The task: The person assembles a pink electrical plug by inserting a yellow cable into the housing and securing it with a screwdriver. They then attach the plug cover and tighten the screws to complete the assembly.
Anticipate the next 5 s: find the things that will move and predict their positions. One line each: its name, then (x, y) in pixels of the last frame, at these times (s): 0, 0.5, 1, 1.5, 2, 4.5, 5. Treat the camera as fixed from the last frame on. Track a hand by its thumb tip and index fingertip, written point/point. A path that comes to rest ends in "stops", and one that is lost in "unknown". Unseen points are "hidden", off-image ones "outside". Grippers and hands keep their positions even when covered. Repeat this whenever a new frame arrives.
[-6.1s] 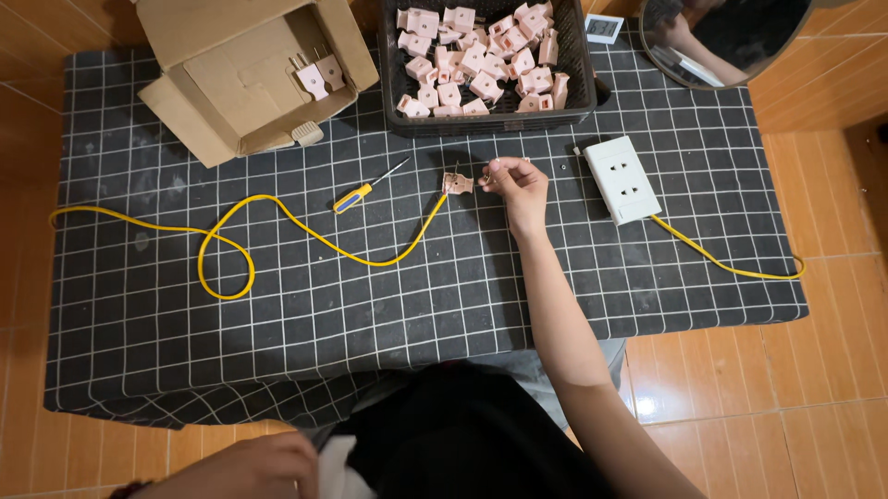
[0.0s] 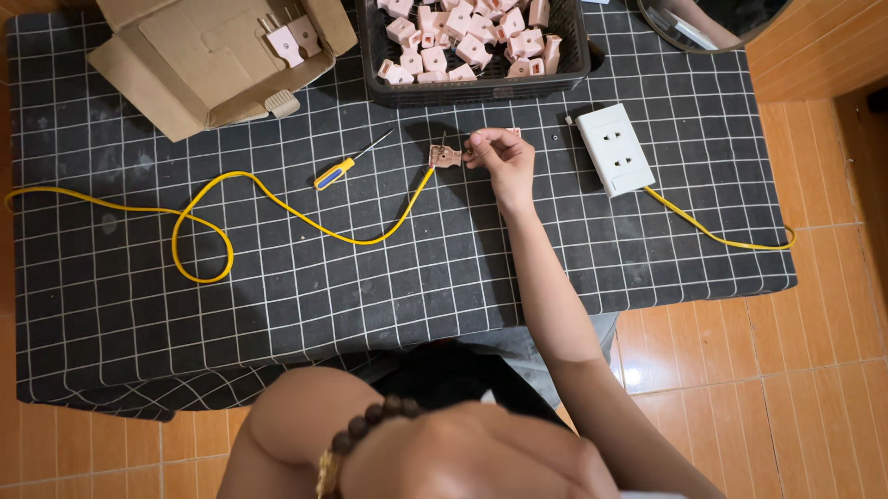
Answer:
white tissue: hidden (586, 348) (578, 363) (572, 455) (591, 443) hidden hidden

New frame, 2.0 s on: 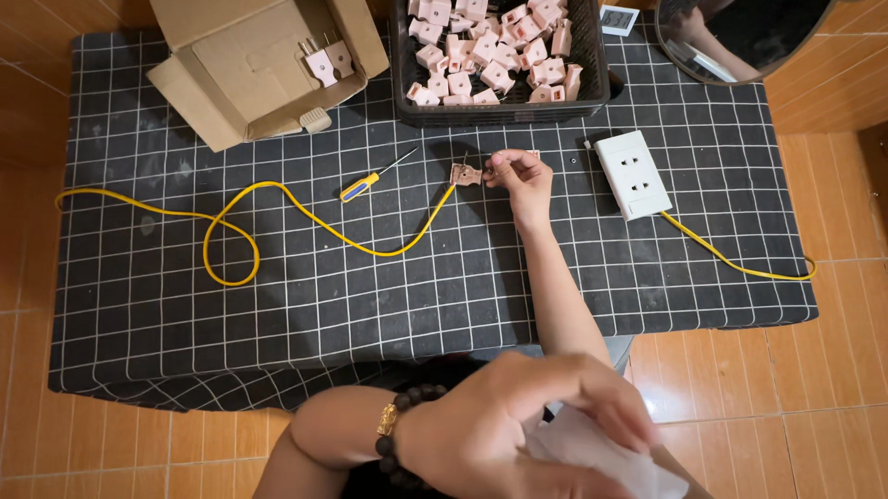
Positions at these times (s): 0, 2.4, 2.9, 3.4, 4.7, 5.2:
left hand: (613, 491)/(643, 434) outside outside/(656, 498) outside (515, 353)/(489, 381) (628, 489)/outside

